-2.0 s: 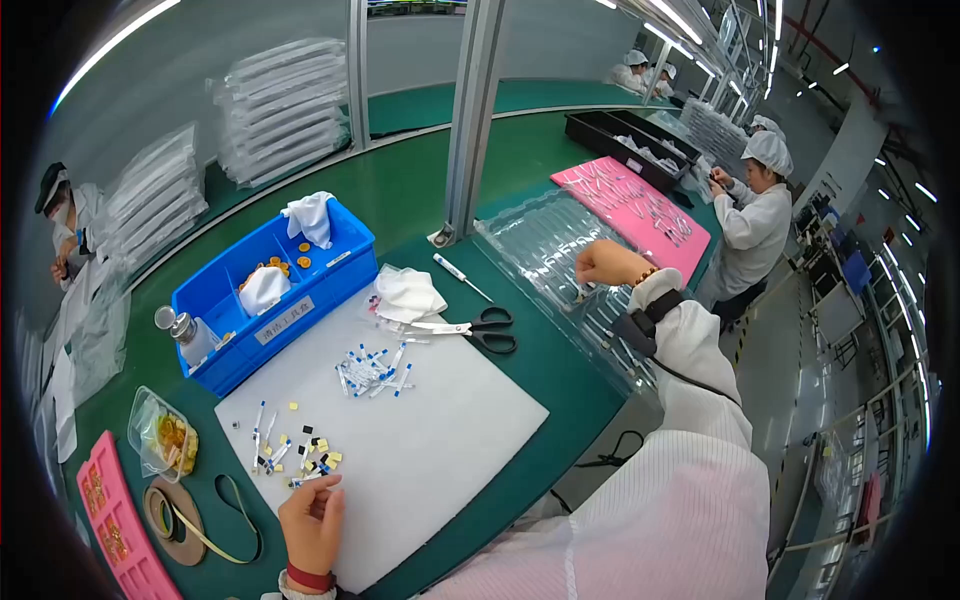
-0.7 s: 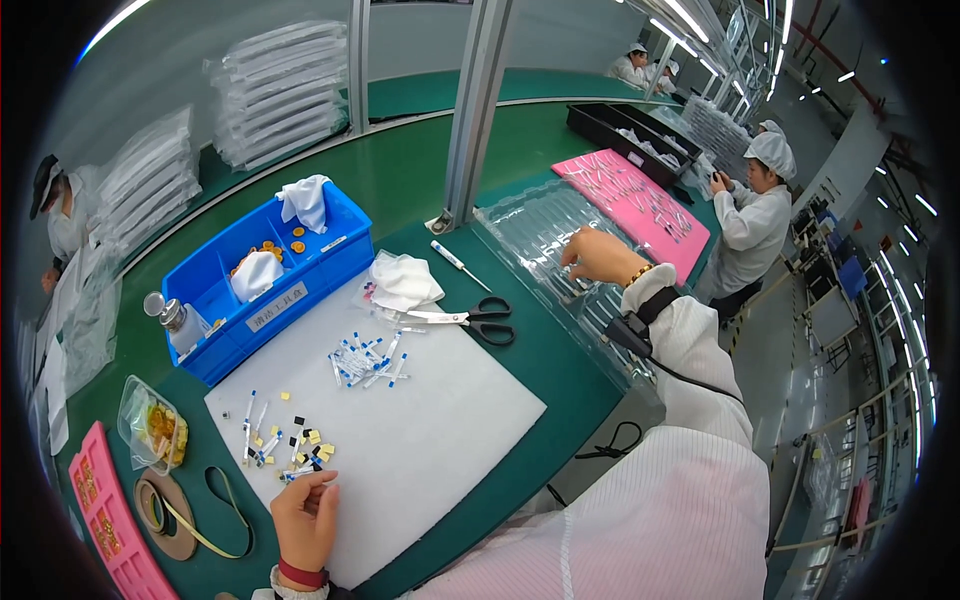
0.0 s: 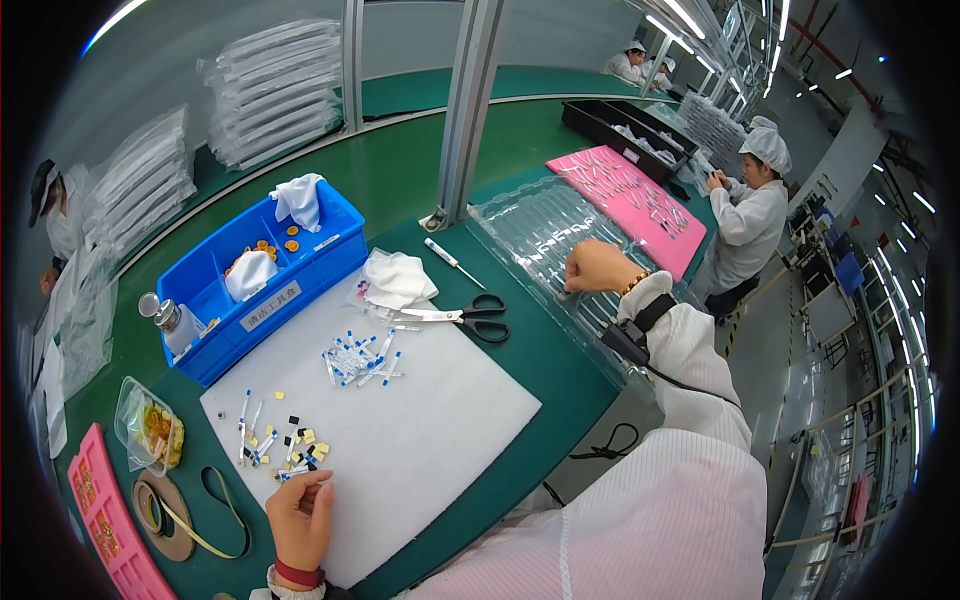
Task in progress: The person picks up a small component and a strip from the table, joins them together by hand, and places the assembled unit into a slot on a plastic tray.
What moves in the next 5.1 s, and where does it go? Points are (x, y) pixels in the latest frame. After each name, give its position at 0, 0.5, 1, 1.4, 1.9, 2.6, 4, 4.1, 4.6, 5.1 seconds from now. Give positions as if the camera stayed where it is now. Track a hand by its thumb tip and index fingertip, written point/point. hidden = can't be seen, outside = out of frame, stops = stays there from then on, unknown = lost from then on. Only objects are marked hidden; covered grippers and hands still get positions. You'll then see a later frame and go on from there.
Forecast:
right hand: (569, 287)/(576, 280) (574, 284)/(578, 278) (576, 281)/(576, 280) (576, 278)/(578, 275) (571, 282)/(579, 278) (572, 284)/(577, 280) (576, 285)/(578, 279) (576, 285)/(580, 279) (541, 277)/(553, 275) unknown

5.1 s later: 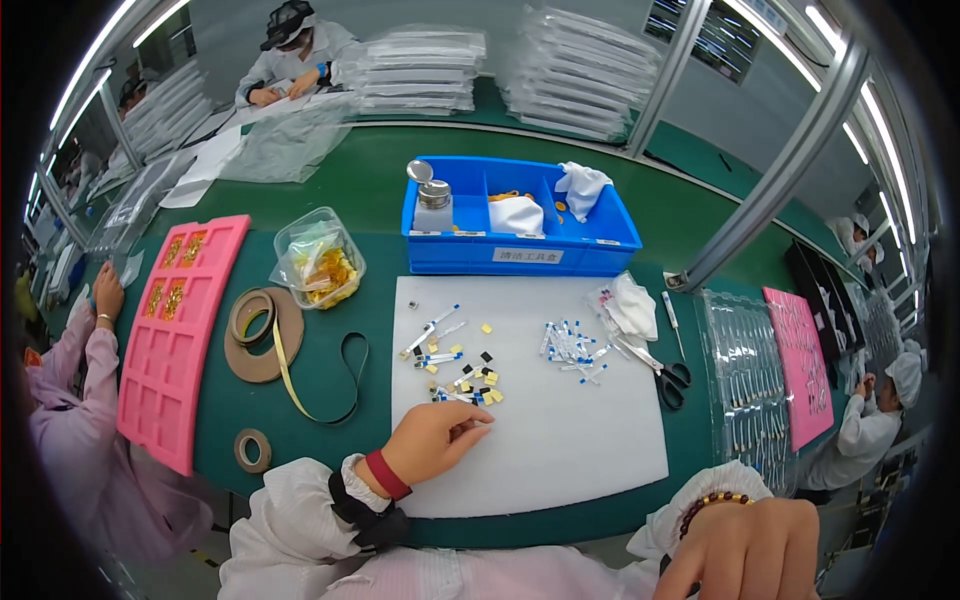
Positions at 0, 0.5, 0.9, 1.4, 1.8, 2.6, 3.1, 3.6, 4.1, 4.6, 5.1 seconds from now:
white flex cable with blue ends: (432, 328) (432, 328) (432, 326) (442, 337) (487, 394) (486, 399) (487, 402) (489, 405) (499, 418) (503, 420) (510, 428)
left hand: (484, 434)/(487, 422) (482, 426)/(483, 416) (403, 353)/(400, 346) (416, 359)/(409, 355) (465, 403)/(462, 396) (461, 409)/(460, 400) (464, 412)/(466, 405) (462, 408)/(466, 403) (468, 423)/(469, 411) (466, 425)/(468, 416) (474, 436)/(475, 427)

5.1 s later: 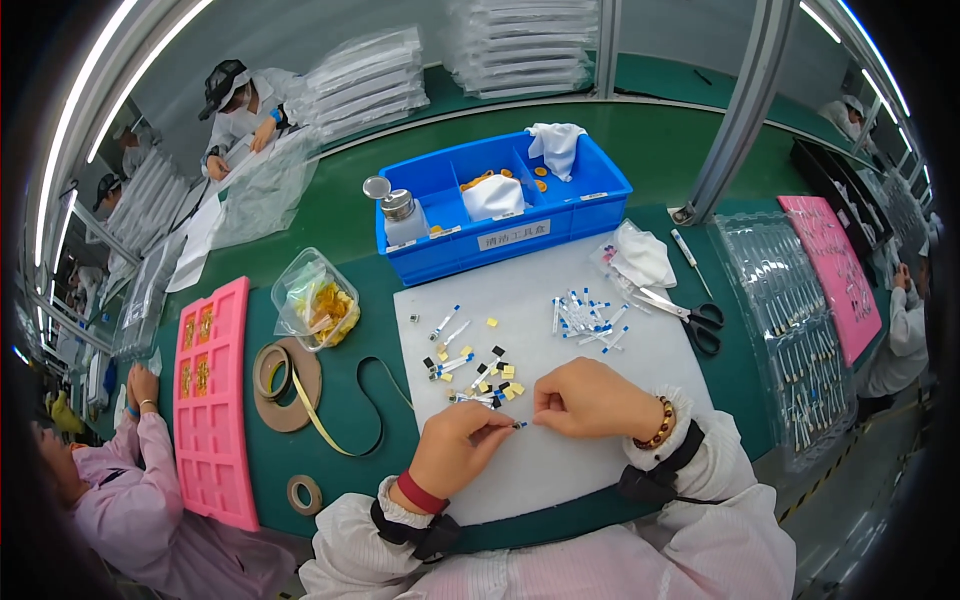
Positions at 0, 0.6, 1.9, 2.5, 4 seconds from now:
left hand: (507, 434)/(506, 424) (502, 418)/(502, 408) (498, 389)/(497, 381) (497, 396)/(495, 390) (490, 393)/(491, 388)
right hand: (541, 424)/(550, 415) (523, 377)/(526, 367) (513, 387)/(518, 379) (509, 393)/(513, 386) (508, 390)/(510, 384)

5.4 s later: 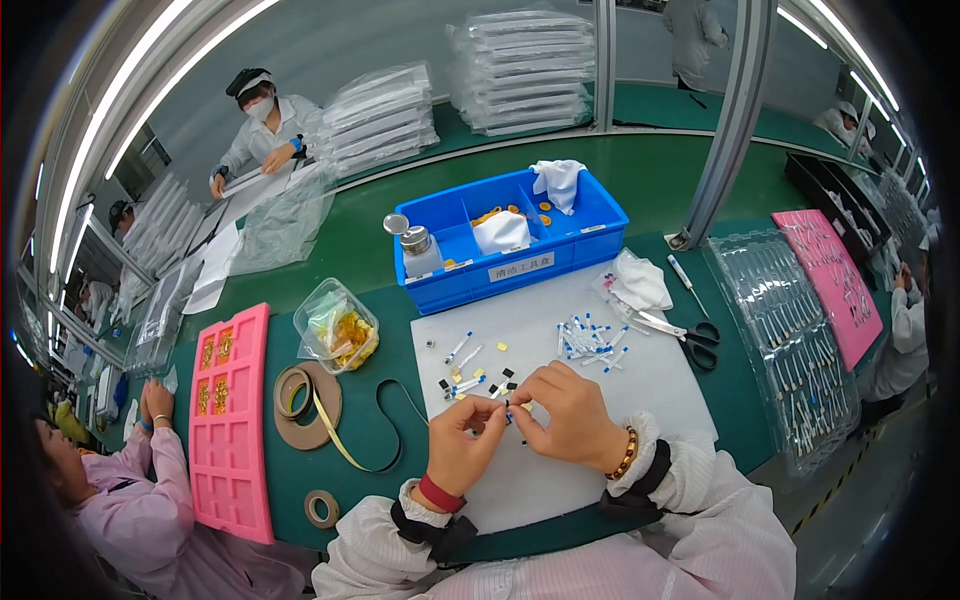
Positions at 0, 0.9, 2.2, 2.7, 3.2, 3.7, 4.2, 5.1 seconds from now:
small black adhesive pad: (507, 402) (509, 406) (510, 408) (508, 407) (510, 409) (511, 408) (515, 399) (520, 387)
left hand: (501, 412)/(499, 409) (505, 416)/(502, 416) (505, 418)/(503, 415) (505, 418)/(502, 416) (506, 419)/(503, 415) (507, 418)/(505, 417) (504, 417)/(502, 415) (339, 348)/(335, 343)
right hand: (522, 410)/(523, 405) (521, 413)/(522, 407) (524, 412)/(523, 407) (524, 416)/(522, 409) (524, 416)/(522, 408) (524, 413)/(523, 408) (526, 408)/(528, 404) (530, 389)/(530, 387)

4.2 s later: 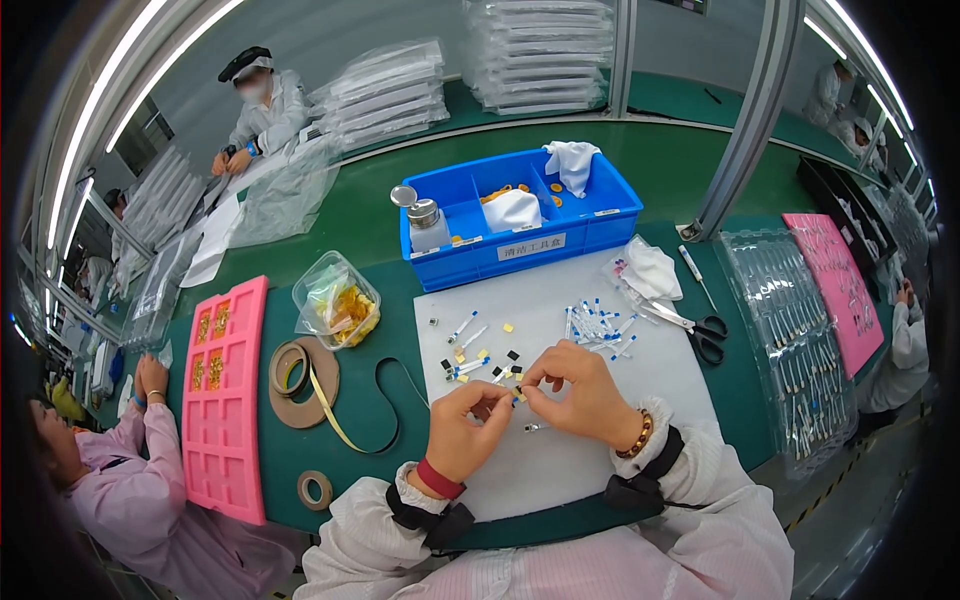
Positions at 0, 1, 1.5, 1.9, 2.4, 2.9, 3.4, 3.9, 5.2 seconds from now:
small black adhesive pad: (521, 382) (526, 370) (517, 393) (521, 403) (519, 390) (536, 427) stops
left hand: (507, 401)/(506, 399) (339, 323)/(335, 318) (507, 398)/(530, 412) (513, 411)/(518, 411) (511, 404)/(511, 401) (520, 431)/(516, 425) (521, 431)/(517, 425) (521, 431)/(517, 425) (511, 454)/(534, 436)
right hand: (531, 392)/(534, 388) (536, 373)/(536, 370) (528, 399)/(524, 394) (529, 400)/(524, 395) (532, 390)/(535, 385) (546, 422)/(548, 418) stops

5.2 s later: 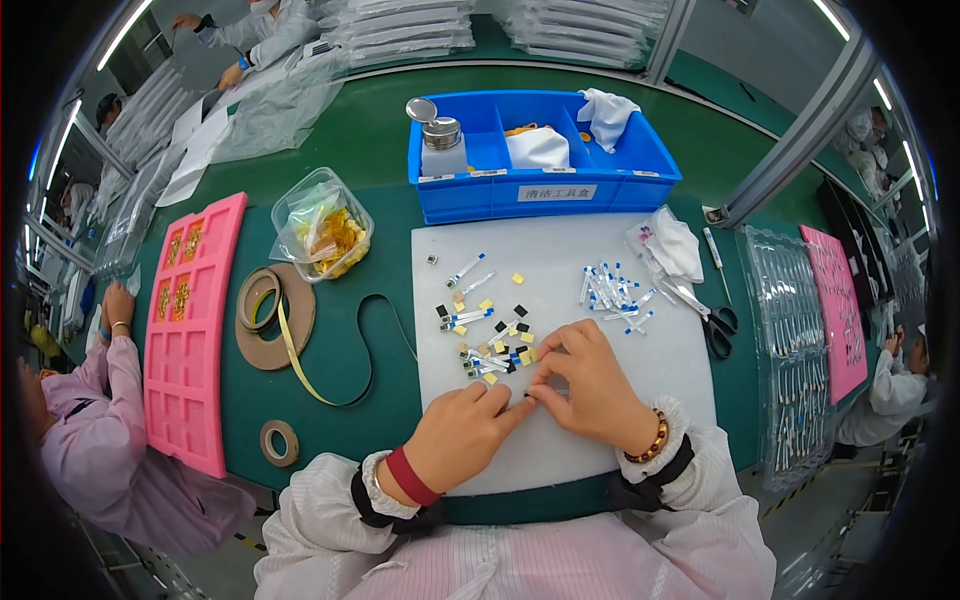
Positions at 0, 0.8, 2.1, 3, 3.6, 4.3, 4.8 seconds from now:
white flex cable with blue ends: (542, 394) (548, 396) (518, 363) (776, 321) (770, 310) (774, 308) (759, 305)
small black adhesive pad: (530, 396) (531, 393) (501, 363) hidden hidden (759, 306) hidden
left hand: (502, 421)/(530, 405) (517, 404)/(523, 391) (483, 361)/(482, 360) (480, 367)/(483, 355) (482, 368)/(486, 359) (480, 367)/(484, 358) (476, 361)/(480, 355)
right hand: (542, 390)/(548, 385) (541, 365)/(552, 358) (515, 367)/(516, 361) (783, 314)/(780, 321) (771, 303)/(768, 309) (770, 307)/(769, 302) (762, 303)/(756, 299)

